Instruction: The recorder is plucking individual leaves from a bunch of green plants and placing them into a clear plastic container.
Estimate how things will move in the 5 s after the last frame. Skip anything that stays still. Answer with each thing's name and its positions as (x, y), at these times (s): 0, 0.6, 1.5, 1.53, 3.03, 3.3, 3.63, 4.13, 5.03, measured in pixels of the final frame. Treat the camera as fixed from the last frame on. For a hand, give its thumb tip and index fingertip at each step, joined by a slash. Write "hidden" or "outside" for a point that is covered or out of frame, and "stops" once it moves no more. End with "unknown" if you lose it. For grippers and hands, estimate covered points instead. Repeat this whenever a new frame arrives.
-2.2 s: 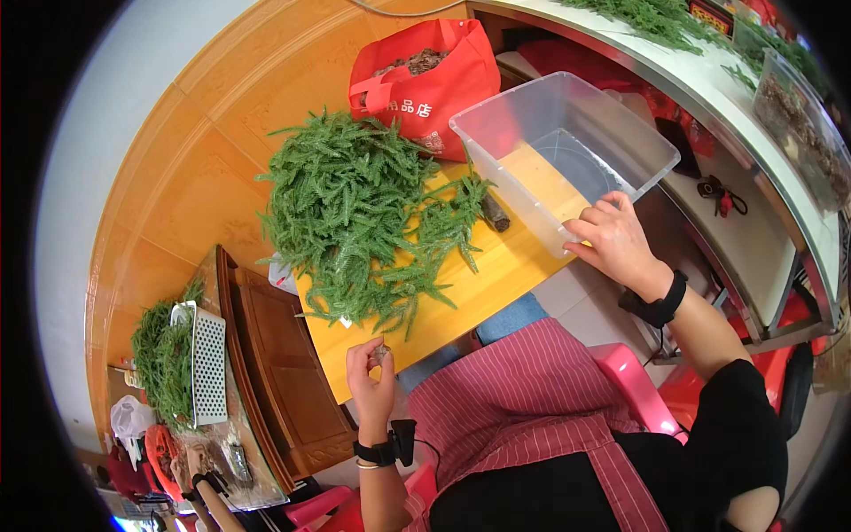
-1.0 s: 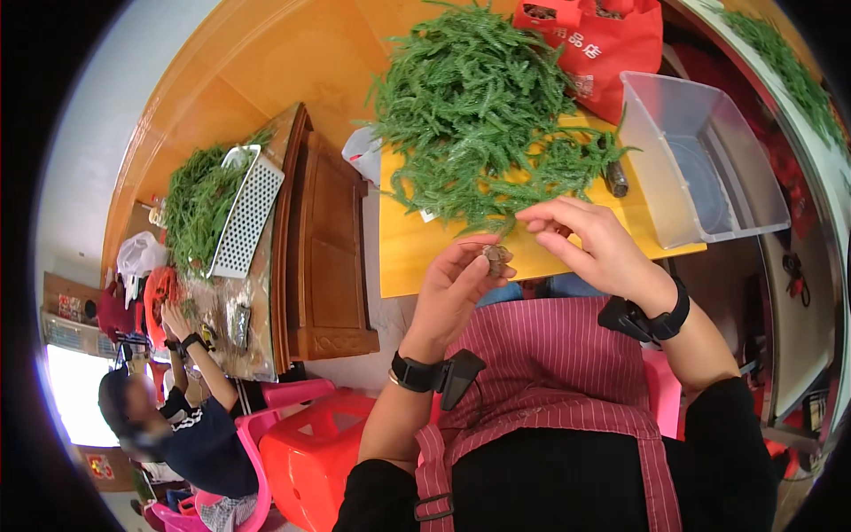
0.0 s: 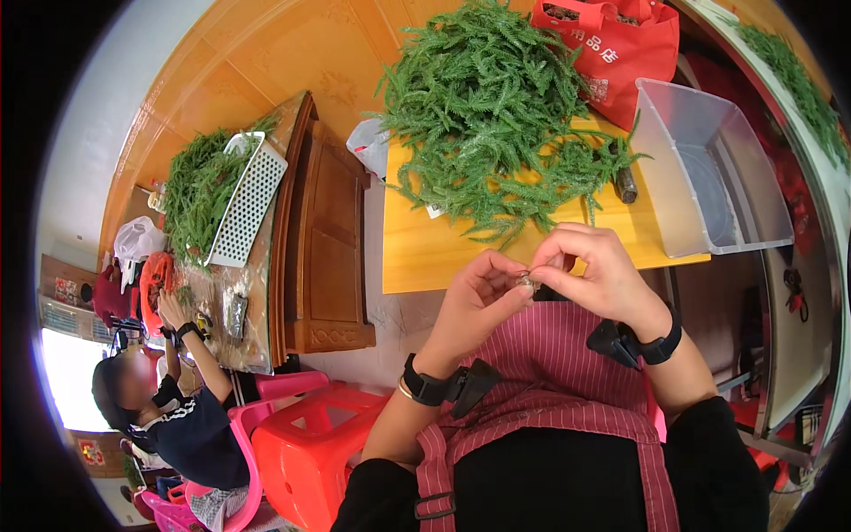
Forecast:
small brown pine cone: (527, 283) (523, 287) (503, 263) (504, 264) (486, 269) (491, 273) (499, 271) (485, 272) (501, 277)
green artificial pine sprig: hidden hidden (575, 190) (571, 190) (525, 248) (530, 249) (536, 247) (549, 252) (554, 263)
left hand: (525, 292)/(520, 272) (522, 298)/(517, 273) (499, 268)/(506, 249) (499, 265)/(506, 246) (522, 266)/(506, 238) (520, 270)/(516, 245) (521, 267)/(523, 244) (491, 260)/(503, 230) (523, 285)/(536, 278)
right hand: (540, 278)/(540, 263) (539, 276)/(542, 264) (596, 183)/(593, 159) (596, 184)/(593, 159) (557, 256)/(547, 239) (552, 258)/(547, 239) (551, 261)/(550, 238) (567, 245)/(551, 237) (560, 262)/(545, 247)

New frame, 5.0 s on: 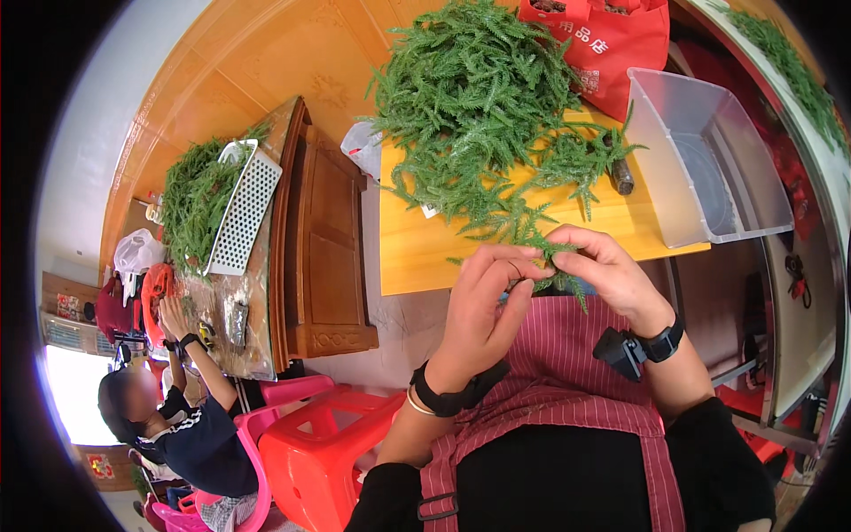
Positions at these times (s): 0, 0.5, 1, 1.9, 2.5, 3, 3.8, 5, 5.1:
small brown pine cone: (497, 275) (505, 277) (520, 279) (522, 280) (526, 280) (527, 285) (539, 286) stops
green artificial pine sprig: (551, 259) (544, 266) (547, 268) (540, 256) (534, 259) (541, 272) (545, 274) (549, 280) (554, 276)
left hand: (519, 282)/(533, 275) (524, 280)/(519, 266) (522, 283)/(512, 260) (520, 278)/(517, 262) (518, 270)/(498, 247) (521, 277)/(492, 210) (530, 278)/(517, 254) (528, 294)/(510, 271) (534, 299)/(518, 269)
right hand: (556, 258)/(541, 243) (554, 258)/(551, 252) (556, 250)/(549, 239) (558, 239)/(548, 230) (543, 267)/(537, 251) (535, 301)/(545, 264) (541, 302)/(544, 259) (539, 303)/(546, 264) (542, 302)/(552, 260)

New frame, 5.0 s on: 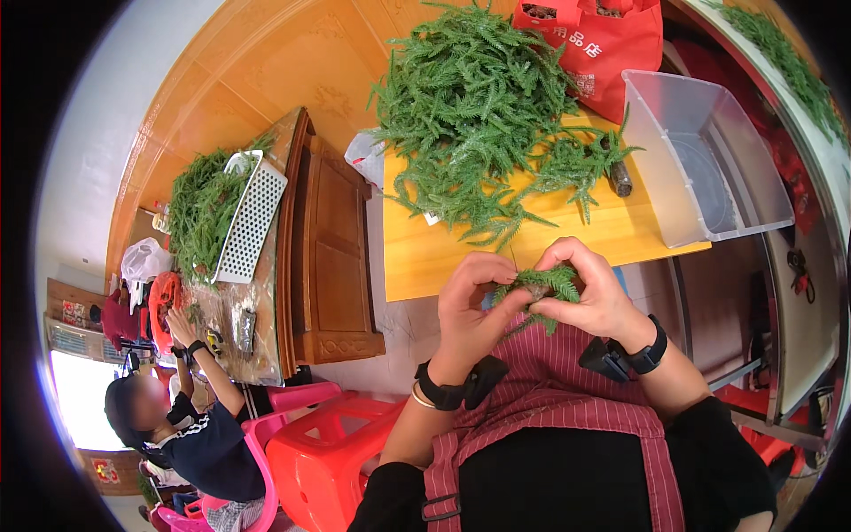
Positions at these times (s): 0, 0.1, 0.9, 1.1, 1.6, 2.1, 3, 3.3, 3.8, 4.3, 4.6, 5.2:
green artificial pine sprig: (548, 282) (552, 279) (547, 285) (552, 292) (552, 317) (555, 325) (541, 305) (542, 310) (529, 284) (527, 284) stops
left hand: (527, 297)/(509, 274) (533, 301)/(516, 272) (528, 294)/(524, 273) (532, 299)/(535, 281) (539, 319)/(543, 297) (553, 326)/(546, 300) (547, 316)/(514, 245) (541, 315)/(557, 262) (549, 286)/(524, 276) (553, 291)/(528, 239) (543, 289)/(532, 260) (537, 292)/(525, 254)
right hand: (538, 305)/(544, 267) (541, 304)/(550, 263) (570, 332)/(575, 270) (570, 279)/(572, 264) (561, 308)/(548, 275) (559, 301)/(552, 287) (557, 282)/(560, 275) (556, 305)/(560, 298) (562, 274)/(567, 267) (560, 260)/(552, 242) (561, 266)/(550, 249) (554, 270)/(537, 257)

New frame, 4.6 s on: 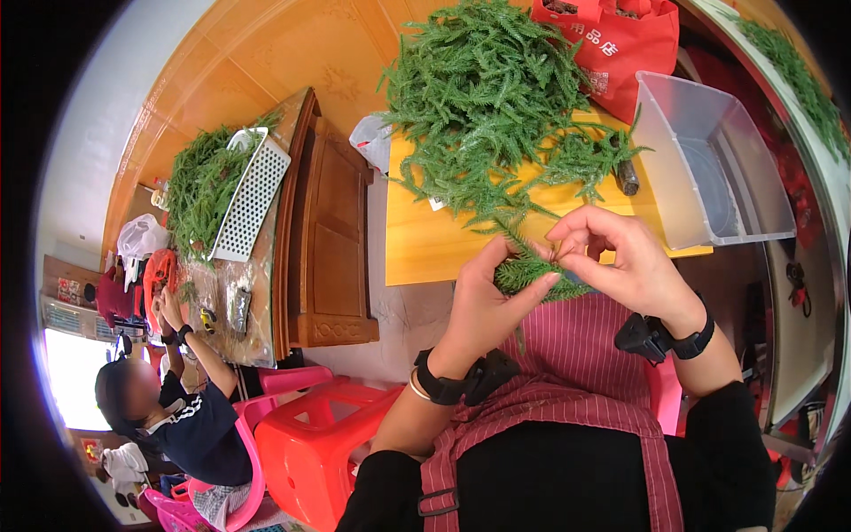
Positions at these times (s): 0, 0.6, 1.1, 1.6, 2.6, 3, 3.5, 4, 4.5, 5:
green artificial pine sprig: (532, 273) (529, 271) (530, 271) (539, 287) (547, 285) (543, 282) (543, 282) (549, 296) (553, 300) (556, 304)
left hand: (548, 280)/(540, 250) (543, 281)/(533, 243) (543, 280)/(534, 249) (553, 289)/(541, 252) (565, 306)/(560, 249) (564, 295)/(556, 265) (556, 291)/(551, 272) (557, 304)/(552, 285) (570, 301)/(552, 288) (554, 302)/(551, 284)
right hand: (569, 256)/(559, 239) (563, 260)/(547, 246) (560, 265)/(558, 252) (558, 245)/(571, 242) (572, 284)/(582, 273) (576, 284)/(583, 273) (574, 278)/(577, 271) (576, 283)/(579, 273) stops

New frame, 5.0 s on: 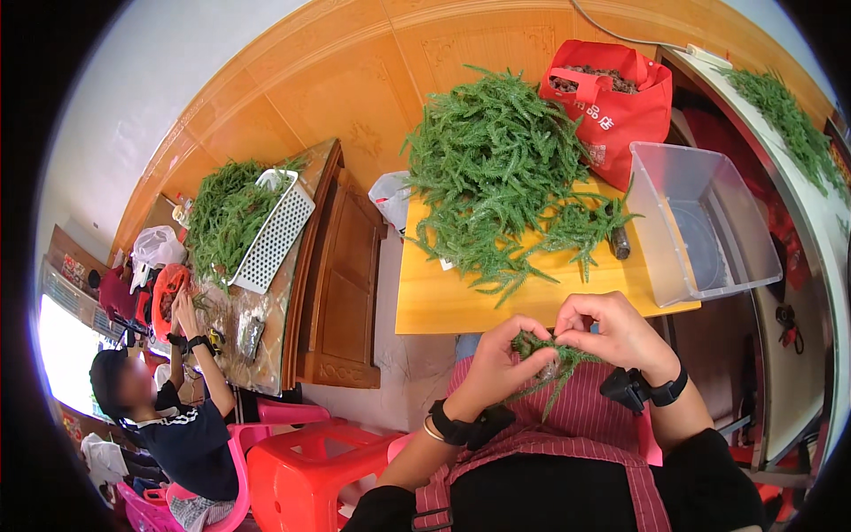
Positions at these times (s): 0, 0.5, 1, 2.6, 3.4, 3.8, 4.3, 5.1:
green artificial pine sprig: (547, 354) (543, 344) (546, 341) (545, 356) (550, 373) (549, 351) (549, 371) (551, 342)
left hand: (545, 352)/(543, 337) (554, 360)/(539, 327) (552, 354)/(542, 332) (548, 365)/(538, 336) (549, 395)/(551, 355) (552, 369)/(548, 340) (550, 389)/(545, 352) (548, 356)/(543, 335)
right hand: (561, 340)/(566, 331) (564, 333)/(569, 322) (559, 330)/(566, 321) (566, 336)/(556, 318) (578, 375)/(577, 362) (574, 349)/(583, 337) (586, 371)/(572, 339) (576, 344)/(586, 329)

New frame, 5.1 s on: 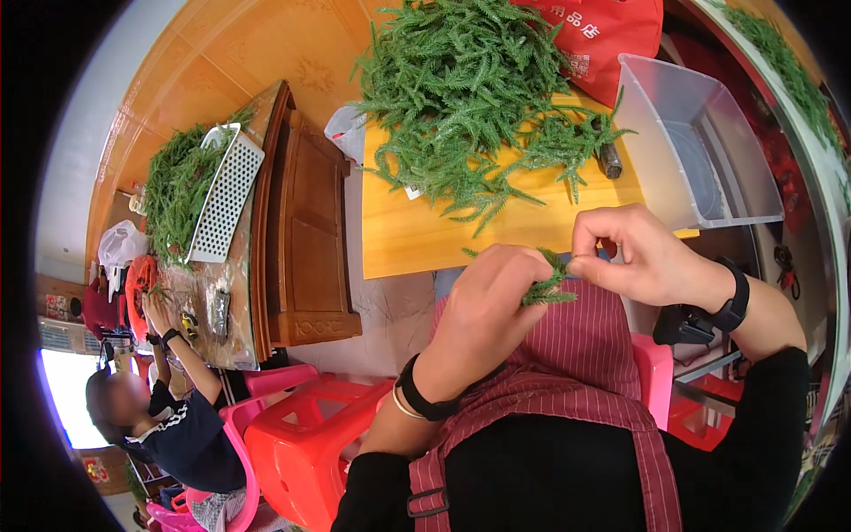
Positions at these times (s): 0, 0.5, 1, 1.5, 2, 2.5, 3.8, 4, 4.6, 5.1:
green artificial pine sprig: (548, 281) (544, 319) (538, 290) (543, 299) (541, 292) (547, 314) (545, 315) (541, 300) (542, 316) (539, 315)
left hand: (545, 297)/(539, 273) (551, 339)/(543, 301) (548, 300)/(549, 275) (549, 304)/(550, 287) (554, 297)/(556, 282) (556, 316)/(556, 304) (559, 324)/(559, 310) (555, 309)/(558, 294) (557, 323)/(553, 310) (554, 325)/(553, 309)
right hand: (580, 282)/(590, 264) (592, 306)/(583, 293) (583, 284)/(596, 278) (585, 293)/(585, 268) (580, 282)/(590, 269) (588, 308)/(581, 281) (592, 301)/(597, 291) (590, 293)/(602, 281) (590, 309)/(586, 293) (583, 315)/(582, 298)

